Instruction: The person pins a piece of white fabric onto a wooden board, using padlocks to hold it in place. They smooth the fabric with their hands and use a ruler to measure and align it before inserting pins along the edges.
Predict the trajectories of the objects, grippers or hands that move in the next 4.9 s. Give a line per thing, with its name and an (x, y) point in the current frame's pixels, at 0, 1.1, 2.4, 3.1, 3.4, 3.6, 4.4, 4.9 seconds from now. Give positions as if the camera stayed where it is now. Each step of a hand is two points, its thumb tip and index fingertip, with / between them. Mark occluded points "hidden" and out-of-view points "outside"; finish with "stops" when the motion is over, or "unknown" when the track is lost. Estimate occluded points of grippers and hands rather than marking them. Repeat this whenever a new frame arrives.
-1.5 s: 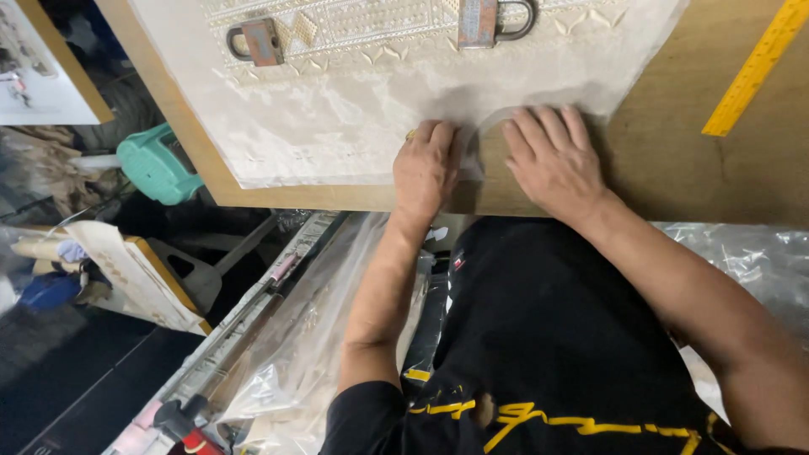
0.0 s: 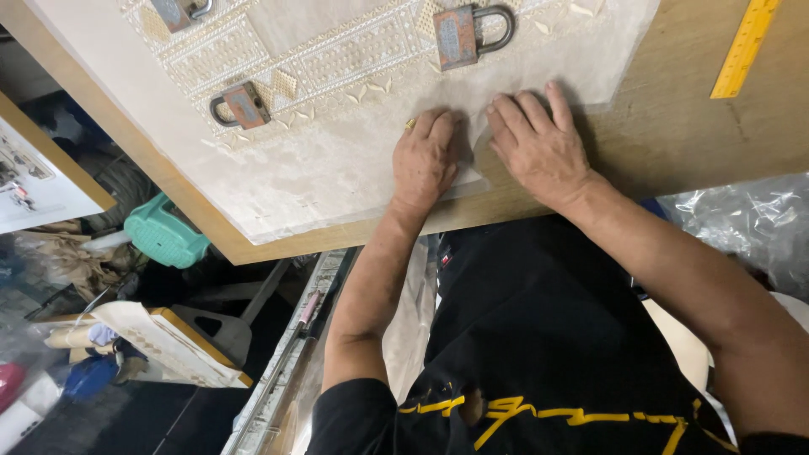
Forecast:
left hand: (457, 130)/(460, 117) (614, 101)/(629, 74) (790, 8)/(796, 9) outside outside outside (795, 16)/outside (614, 133)/(637, 105)
right hand: (491, 134)/(489, 109) (600, 137)/(613, 131) (787, 126)/(797, 103) outside outside outside outside outside

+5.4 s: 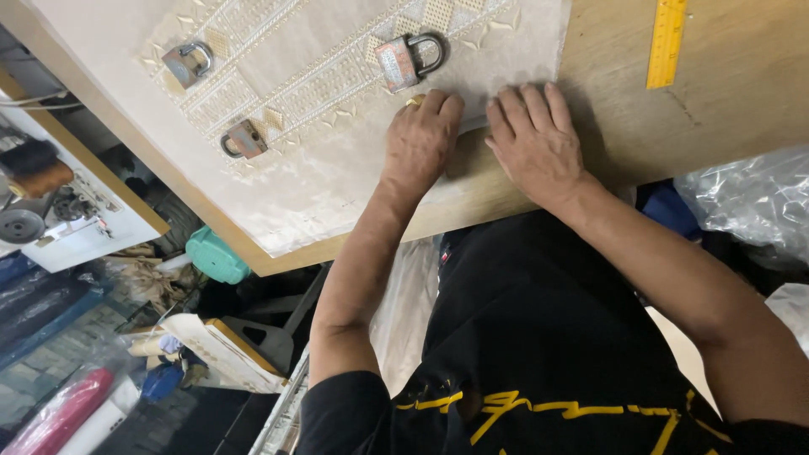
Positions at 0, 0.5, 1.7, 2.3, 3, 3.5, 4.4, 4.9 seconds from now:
white-headed straight pin: hidden hidden hidden hidden (708, 80) (559, 160) (539, 118) (529, 96)
left hand: (451, 110)/(450, 119) (452, 107)/(454, 112) (456, 106)/(459, 107) (606, 55)/(616, 40) (708, 105)/(714, 90) (553, 167)/(544, 164) (523, 108)/(510, 121) (527, 109)/(519, 113)
right hand: (489, 140)/(491, 102) (489, 137)/(490, 103) (483, 122)/(487, 101) (581, 132)/(596, 108) (720, 126)/(733, 85) (572, 155)/(570, 151) (544, 97)/(537, 89) (538, 100)/(535, 84)

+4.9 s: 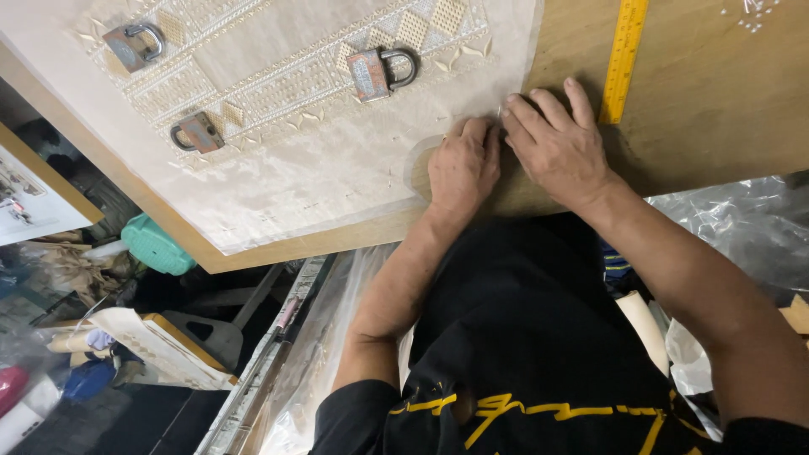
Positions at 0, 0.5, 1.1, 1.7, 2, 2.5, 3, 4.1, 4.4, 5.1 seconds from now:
left hand: (495, 131)/(488, 133) (494, 131)/(482, 140) (494, 127)/(491, 127) (513, 115)/(507, 103) (687, 51)/(677, 33) (701, 18)/(698, 21) outside outside (652, 52)/(652, 43) (510, 70)/(499, 80)
right hand: (507, 125)/(506, 110) (508, 110)/(505, 104) (509, 107)/(508, 100) (512, 127)/(516, 117) (593, 153)/(588, 151) (625, 152)/(628, 140) (638, 142)/(639, 128) (633, 142)/(627, 124) (633, 137)/(634, 127) (526, 77)/(526, 39)

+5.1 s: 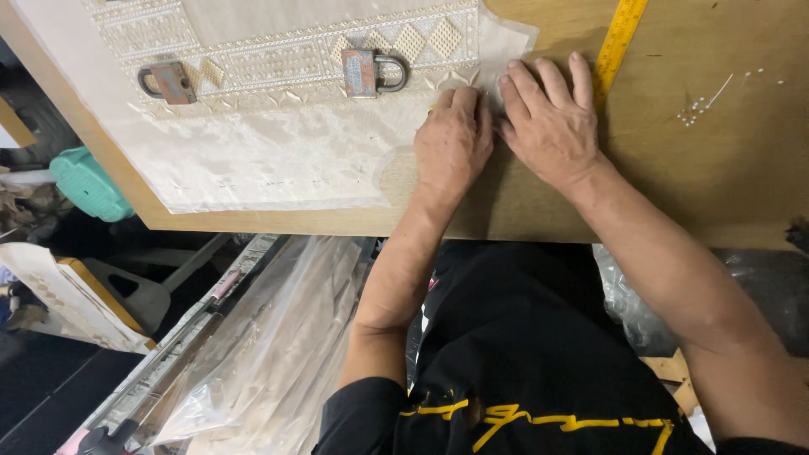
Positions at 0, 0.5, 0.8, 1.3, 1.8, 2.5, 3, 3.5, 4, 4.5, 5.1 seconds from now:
white-headed straight pin: (484, 91) (480, 90) (484, 81) (473, 106) hidden hidden hidden hidden hidden hidden hidden
left hand: (485, 104)/(474, 110) (482, 102)/(480, 99) (488, 95)/(482, 86) (465, 136)/(462, 127) (562, 158)/(571, 134) (679, 120)/(677, 115) (580, 135)/(561, 143) (439, 71)/(448, 80) (436, 73)/(437, 82) (442, 82)/(445, 85) (441, 90)/(442, 98)
right hand: (498, 113)/(504, 80) (494, 102)/(508, 67) (497, 93)/(505, 66) (489, 113)/(494, 82) (622, 162)/(639, 142) (723, 129)/(711, 113) (668, 126)/(674, 111) (482, 50)/outside (512, 6)/outside outside outside

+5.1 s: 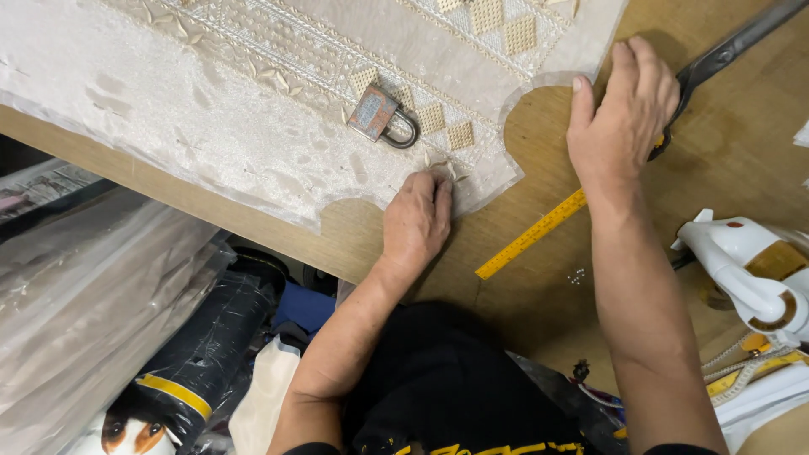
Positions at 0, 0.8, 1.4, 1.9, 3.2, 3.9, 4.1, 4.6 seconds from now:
white embroidered fabric: (291, 70) (295, 17) (305, 23) (306, 22) (315, 35) stops
white-headed straight pin: (456, 178) (462, 180) hidden hidden hidden (470, 160) stops
left hand: (447, 186)/(439, 188) (450, 192)/(444, 191) (446, 189)/(442, 188) (440, 191)/(436, 191) (443, 194)/(439, 195) (471, 166)/(459, 173) stops
right hand: (575, 75)/(619, 44) (604, 35)/(601, 50) (609, 71)/(613, 68) (549, 122)/(587, 88) (567, 99)/(575, 95) (478, 161)/(493, 119) stops

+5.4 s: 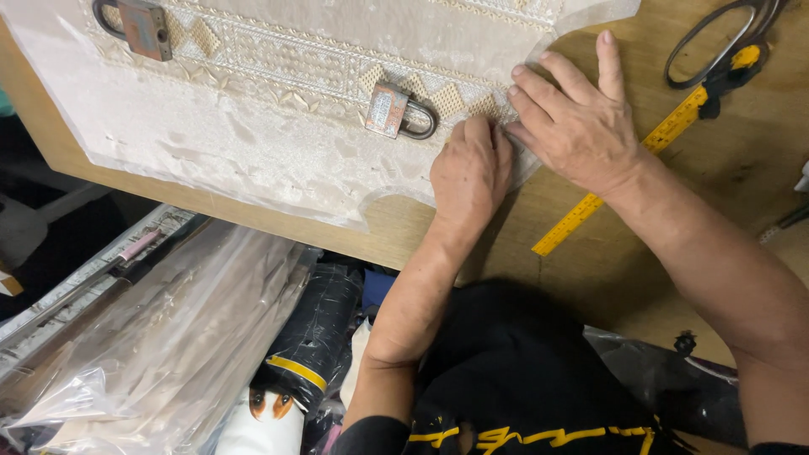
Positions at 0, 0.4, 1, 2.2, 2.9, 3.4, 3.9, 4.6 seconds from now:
white-headed straight pin: hidden hidden hidden hidden (498, 88) (495, 66) stops
left hand: (500, 130)/(486, 137) (505, 124)/(494, 130) (555, 189)/(555, 169) (690, 233)/(692, 234) (493, 93)/(484, 98) (487, 75)/(477, 88) (487, 77)/(491, 72) (488, 77)/(484, 77)
right hand: (498, 117)/(513, 94) (503, 115)/(513, 99) (618, 174)/(634, 154) (710, 276)/(712, 268) (524, 122)/(543, 59) (509, 111)/(520, 50) (509, 104)/(522, 39) (507, 105)/(520, 34)

